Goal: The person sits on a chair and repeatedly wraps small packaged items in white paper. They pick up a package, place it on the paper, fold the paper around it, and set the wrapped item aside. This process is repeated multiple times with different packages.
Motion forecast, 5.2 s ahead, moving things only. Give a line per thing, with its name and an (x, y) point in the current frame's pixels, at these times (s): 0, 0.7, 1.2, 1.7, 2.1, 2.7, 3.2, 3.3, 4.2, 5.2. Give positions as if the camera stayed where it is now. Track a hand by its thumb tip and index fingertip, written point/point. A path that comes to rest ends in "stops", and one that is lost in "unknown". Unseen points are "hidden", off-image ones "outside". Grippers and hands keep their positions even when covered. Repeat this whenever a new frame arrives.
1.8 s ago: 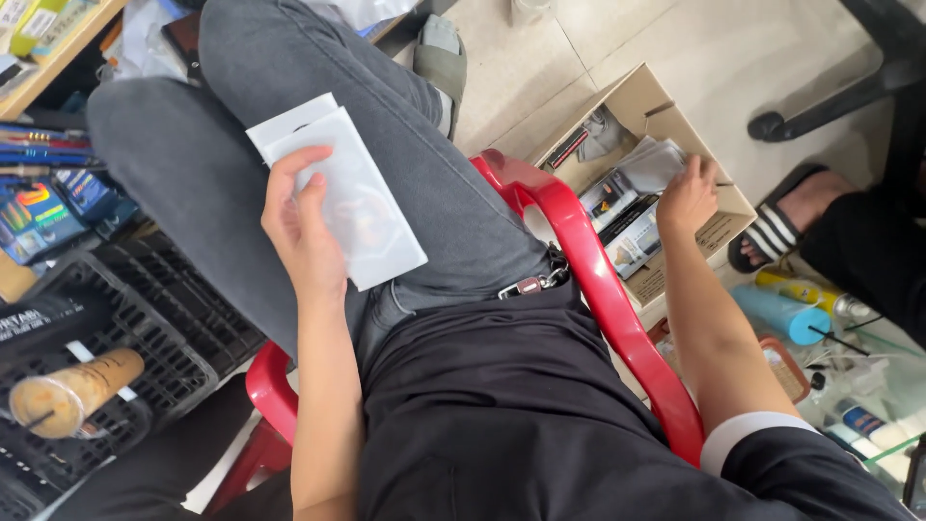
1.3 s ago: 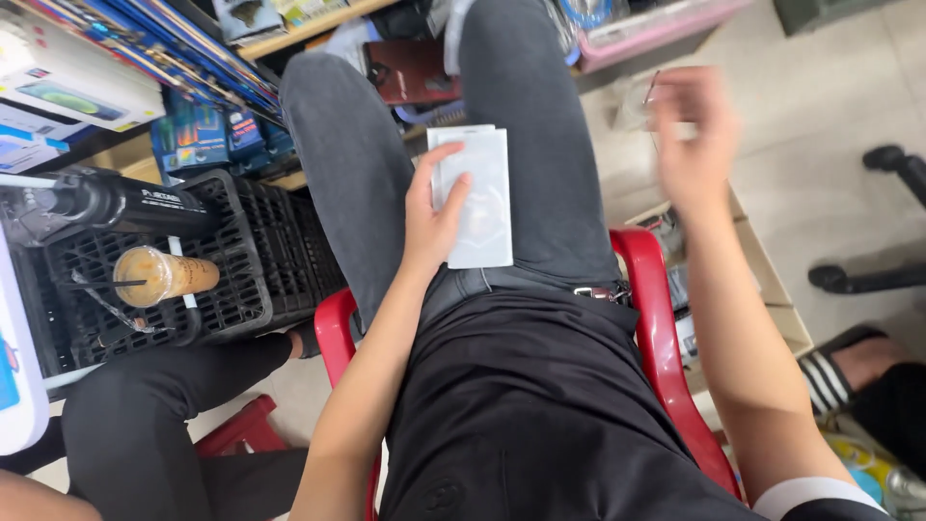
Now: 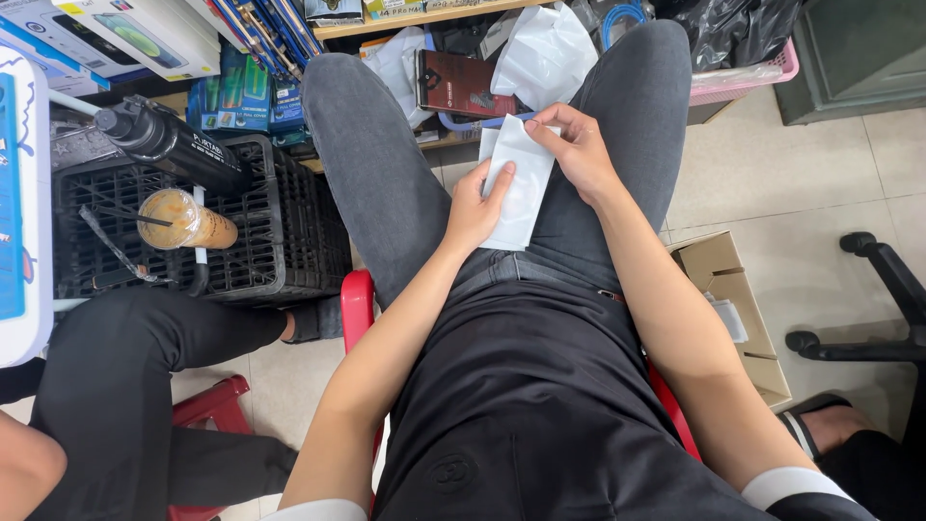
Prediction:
white paper sleeve: (517, 184) (530, 180) (521, 176) (518, 180) (508, 182) (511, 189) (521, 189) (519, 189) (506, 181) (498, 178)
black HD Glass screen protector: hidden (562, 94) (571, 98) (539, 114) (519, 104) (528, 114) (544, 124) (539, 120) (519, 111) (505, 100)
left hand: (516, 164)/(521, 169) (513, 170)/(519, 168) (507, 166)/(518, 166) (508, 167)/(516, 161) (495, 154)/(504, 149) (501, 159)/(514, 160) (510, 167)/(520, 161) (506, 165)/(517, 159) (496, 158)/(504, 152) (485, 151)/(493, 147)
right hand: (528, 123)/(530, 126) (576, 91)/(571, 82) (599, 83)/(587, 73) (563, 100)/(581, 54) (514, 142)/(490, 143) (509, 162)/(487, 141) (560, 100)/(570, 58) (544, 117)/(539, 79) (506, 167)/(487, 137) (518, 144)/(497, 141)

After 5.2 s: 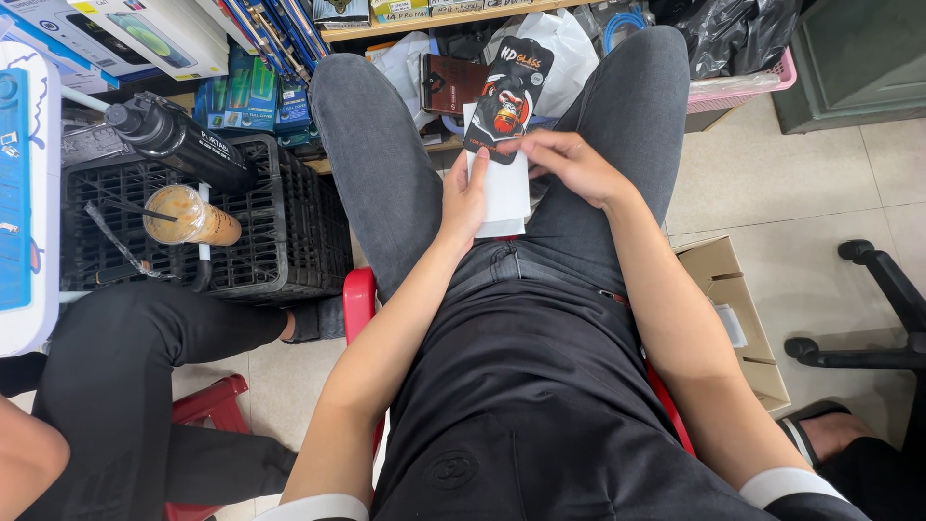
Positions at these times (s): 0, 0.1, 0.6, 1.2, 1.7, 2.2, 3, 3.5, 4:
white paper sleeve: (501, 177) (502, 178) (500, 178) (512, 182) (509, 186) (523, 191) (516, 187) (508, 180) (516, 184)
white paper sleeve: (496, 187) (498, 190) (495, 188) (504, 195) (503, 196) (510, 203) (507, 197) stops
black HD Glass screen protector: (508, 100) (514, 104) (509, 103) (529, 112) (527, 112) (546, 126) (536, 117) (524, 113) (536, 118)
left hand: (488, 150)/(496, 147) (489, 151)/(499, 150) (483, 151)/(497, 154) (499, 157)/(510, 153) (499, 159)/(506, 150) (518, 160)/(527, 161) (506, 159)/(517, 164) (494, 156)/(507, 160) (502, 159)/(512, 157)
right hand: (521, 143)/(500, 140) (530, 131)/(510, 121) (527, 139)/(506, 116) (556, 106)/(559, 68) (508, 173)/(487, 144) (560, 103)/(576, 55) (527, 144)/(510, 119) (515, 164)/(495, 129) (561, 104)/(579, 61)

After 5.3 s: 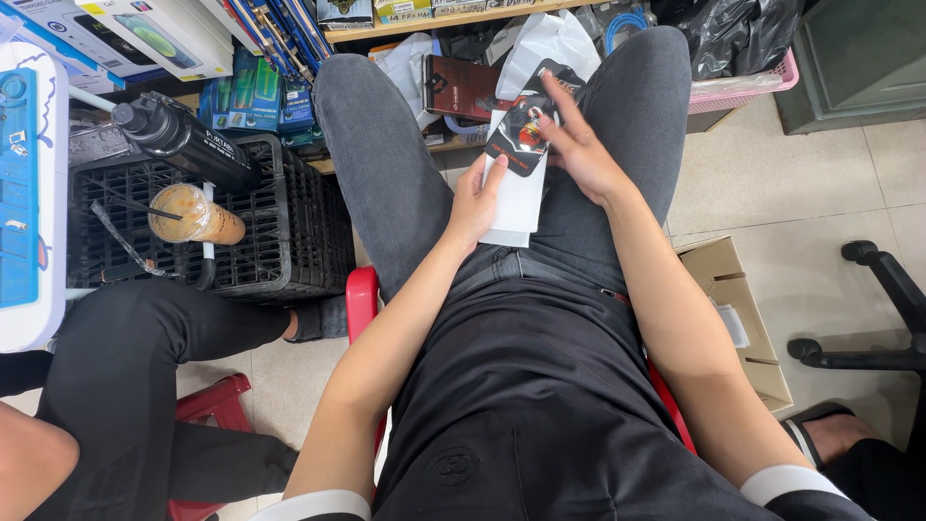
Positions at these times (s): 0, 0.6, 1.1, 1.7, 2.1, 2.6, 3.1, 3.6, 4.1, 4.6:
white paper sleeve: (506, 195) (507, 196) (508, 198) (508, 197) (504, 192) (507, 194) (489, 183) (501, 172) stops
black HD Glass screen protector: (535, 117) (538, 115) (537, 118) (539, 118) (523, 108) (534, 111) (538, 120) (574, 85) (554, 91) (540, 115)
right hand: (540, 119)/(544, 73) (532, 131)/(515, 106) (519, 153)/(502, 118) (553, 108)/(572, 63) (522, 154)/(496, 140) (553, 111)/(559, 87) (548, 120)/(542, 102) (588, 88)/(590, 80) (566, 100)/(559, 89) (559, 109)/(574, 63)

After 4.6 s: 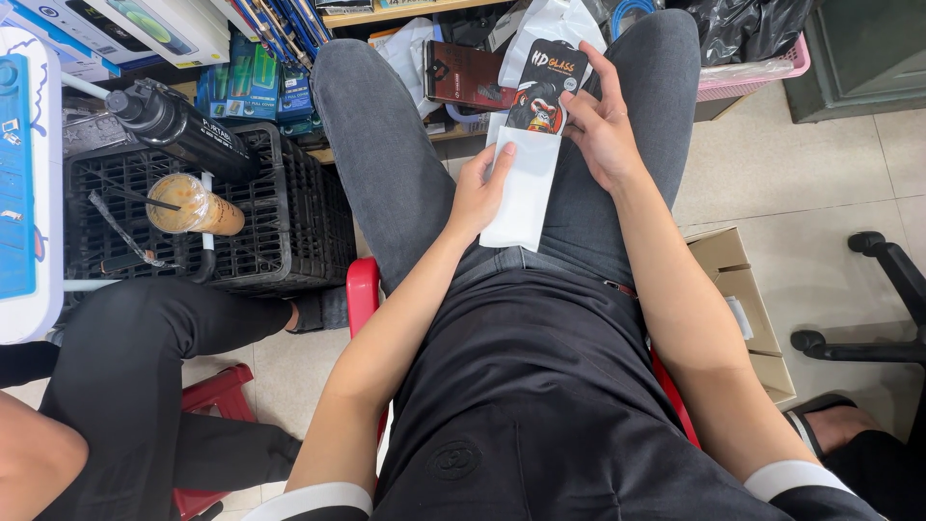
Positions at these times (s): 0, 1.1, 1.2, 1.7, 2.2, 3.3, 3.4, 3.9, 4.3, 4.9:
white paper sleeve: (521, 188) (517, 179) (528, 156) (619, 108) (764, 280) hidden hidden (725, 314) stops
white paper sleeve: (503, 162) (499, 162) (501, 173) (516, 176) (518, 173) (510, 172) (507, 173) (510, 172) (511, 172) (519, 172)
left hand: (509, 148)/(522, 143) (493, 137)/(509, 150) (501, 141)/(515, 149) (506, 149)/(523, 157) (513, 149)/(529, 157) (505, 156)/(505, 131) (504, 154)/(497, 121) (515, 155)/(500, 132) (525, 153)/(514, 151) (521, 158)/(521, 146)
right hand: (563, 95)/(579, 46) (537, 122)/(535, 123) (552, 106)/(548, 110) (650, 84)/(650, 86) (798, 291)/(803, 293) (756, 164)/(754, 160) (689, 110)/(684, 106) (524, 112)/(523, 122) (524, 111)/(524, 116) (550, 89)/(541, 84)

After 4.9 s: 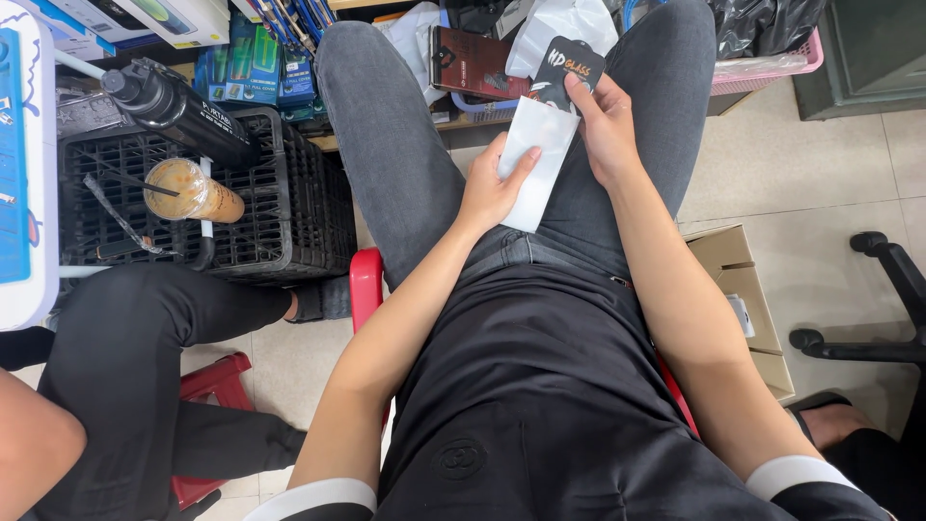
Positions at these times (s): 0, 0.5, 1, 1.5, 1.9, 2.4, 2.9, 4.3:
white paper sleeve: (532, 165) (532, 165) (526, 174) (512, 167) (527, 178) (520, 173) (518, 170) (503, 159)
black HD Glass screen protector: (557, 87) (605, 59) (559, 90) (533, 84) (554, 99) (546, 89) (540, 90) (512, 75)
left hand: (535, 150)/(534, 138) (531, 148)/(530, 143) (525, 140)/(534, 134) (506, 131)/(516, 126) (524, 140)/(534, 132) (514, 135)/(523, 133) (513, 136)/(521, 129) (489, 122)/(495, 115)
right hand: (568, 79)/(558, 73) (625, 53)/(615, 41) (569, 79)/(563, 71) (528, 123)/(505, 101) (575, 72)/(582, 32) (527, 136)/(502, 118) (545, 101)/(536, 64) (533, 118)/(514, 120)

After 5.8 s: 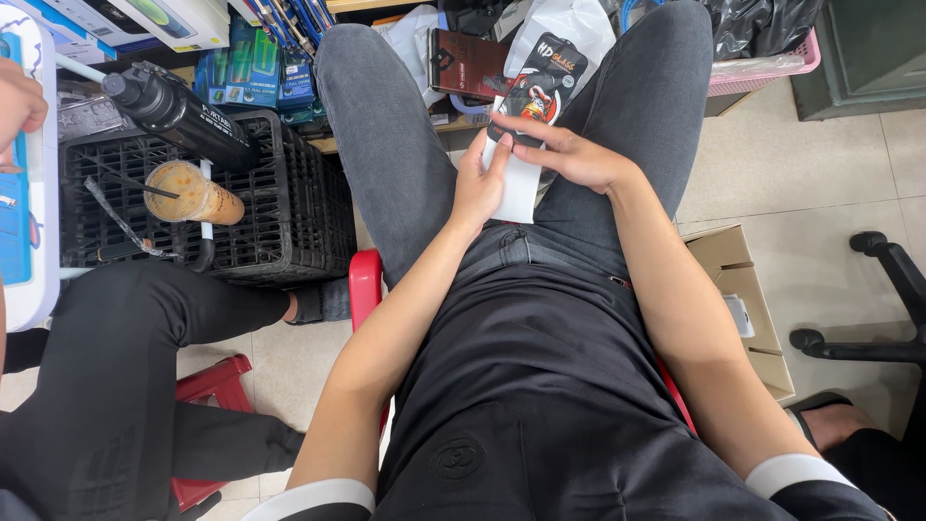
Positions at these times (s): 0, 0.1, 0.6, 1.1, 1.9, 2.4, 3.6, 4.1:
white paper sleeve: (515, 171) (516, 172) (521, 172) (498, 160) (513, 169) (514, 169) (512, 164) (524, 166)
black HD Glass screen protector: (537, 94) (539, 91) (544, 98) (507, 77) (536, 96) (539, 95) (534, 90) (547, 96)
left hand: (508, 134)/(517, 135) (509, 135)/(518, 135) (519, 132)/(526, 132) (486, 122)/(489, 111) (505, 134)/(515, 128) (508, 134)/(518, 126) (507, 136)/(509, 125) (518, 132)/(523, 122)
right hand: (517, 147)/(498, 117) (518, 148)/(496, 126) (564, 77)/(578, 34) (519, 141)/(499, 135) (548, 94)/(549, 52) (535, 107)/(521, 80) (530, 118)/(524, 76) (567, 73)/(581, 30)

